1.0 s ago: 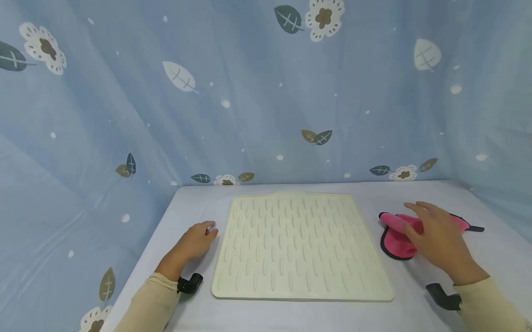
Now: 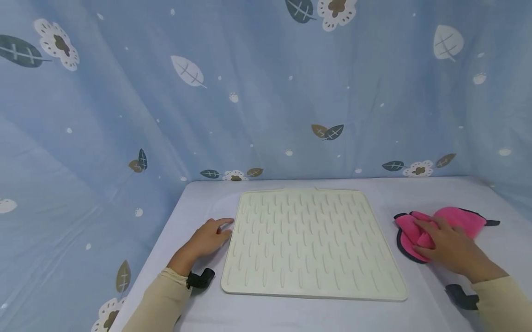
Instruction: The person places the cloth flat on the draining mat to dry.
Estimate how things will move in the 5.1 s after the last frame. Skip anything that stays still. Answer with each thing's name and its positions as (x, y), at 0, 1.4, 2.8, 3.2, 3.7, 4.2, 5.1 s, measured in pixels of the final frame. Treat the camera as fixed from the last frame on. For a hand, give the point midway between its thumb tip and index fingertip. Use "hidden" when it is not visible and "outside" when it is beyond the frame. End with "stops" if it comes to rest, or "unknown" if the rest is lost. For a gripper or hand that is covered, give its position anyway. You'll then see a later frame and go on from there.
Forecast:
pink cloth with black trim: (428, 231) (409, 228) (323, 224) (316, 231) (319, 230) (325, 230) (329, 232)
left hand: (229, 228) (231, 229) (231, 229) (232, 228) (231, 227) (231, 228) (277, 228)
right hand: (420, 239) (417, 225) (331, 222) (313, 230) (318, 239) (327, 246) (328, 247)

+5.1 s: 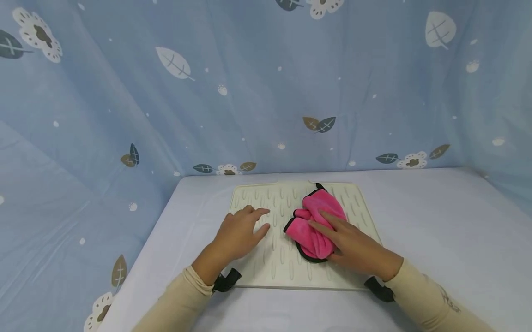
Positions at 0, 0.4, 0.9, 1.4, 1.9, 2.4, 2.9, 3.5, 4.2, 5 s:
pink cloth with black trim: (317, 224) (316, 225) (318, 226) (318, 225) (313, 225) (302, 217) (300, 217) (302, 225) (300, 225) (293, 220)
left hand: (267, 221) (286, 235) (291, 239) (291, 232) (287, 216) (269, 197) (264, 196) (272, 218) (266, 215) (251, 203)

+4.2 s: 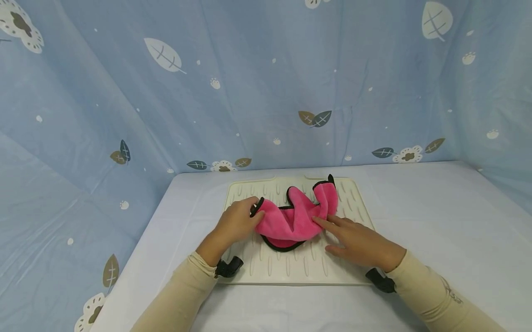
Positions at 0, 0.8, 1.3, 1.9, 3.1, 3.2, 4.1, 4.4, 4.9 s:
pink cloth with black trim: (296, 221) (290, 216) (291, 218) (291, 218) (294, 216) (293, 214) (294, 216) (293, 213) (292, 208)
left hand: (261, 212) (246, 200) (246, 208) (251, 224) (261, 216) (273, 230) (276, 248) (275, 237) (259, 219)

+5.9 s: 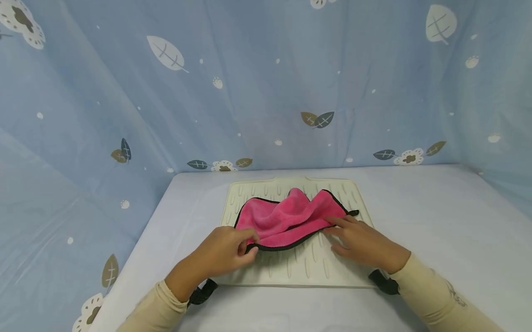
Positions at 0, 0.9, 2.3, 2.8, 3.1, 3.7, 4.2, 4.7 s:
pink cloth with black trim: (289, 220) (290, 228) (289, 241) stops
left hand: (253, 251) (243, 256) (241, 242) (235, 232) (227, 223) (231, 233) stops
right hand: (328, 241) (339, 250) (339, 233) (340, 236) (339, 245) (341, 244) (332, 232) (334, 242)

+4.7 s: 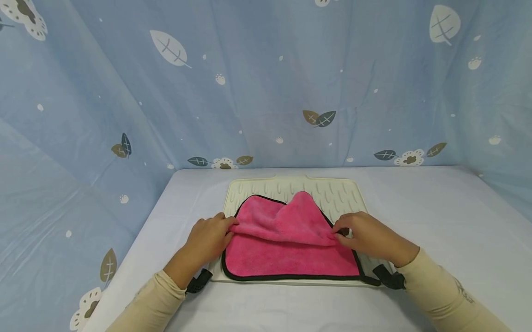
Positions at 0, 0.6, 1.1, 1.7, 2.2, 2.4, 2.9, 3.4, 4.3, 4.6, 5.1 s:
left hand: (233, 230) (233, 231) (232, 231) (236, 225) (253, 209) (255, 212) (253, 212) (250, 213) (245, 217) (244, 216) (243, 209)
right hand: (334, 241) (330, 241) (338, 231) (332, 239) (332, 239) (331, 240) (331, 241) (331, 240) (330, 239) (330, 239) (331, 234)

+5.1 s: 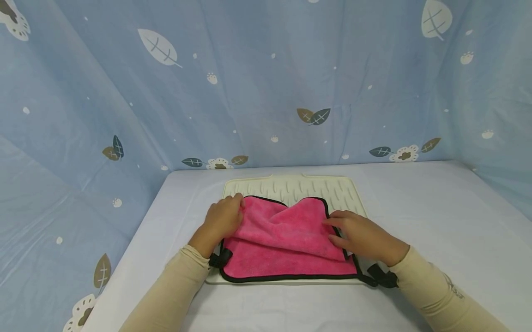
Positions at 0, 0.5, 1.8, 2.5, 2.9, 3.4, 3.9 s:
pink cloth with black trim: (287, 239) (287, 232) (286, 234) (286, 226) stops
left hand: (239, 210) (234, 193) (236, 198) (237, 195) (250, 202) (260, 271) (251, 265)
right hand: (328, 233) (331, 211) (328, 222) (327, 202) (323, 223) (321, 272) (323, 274)

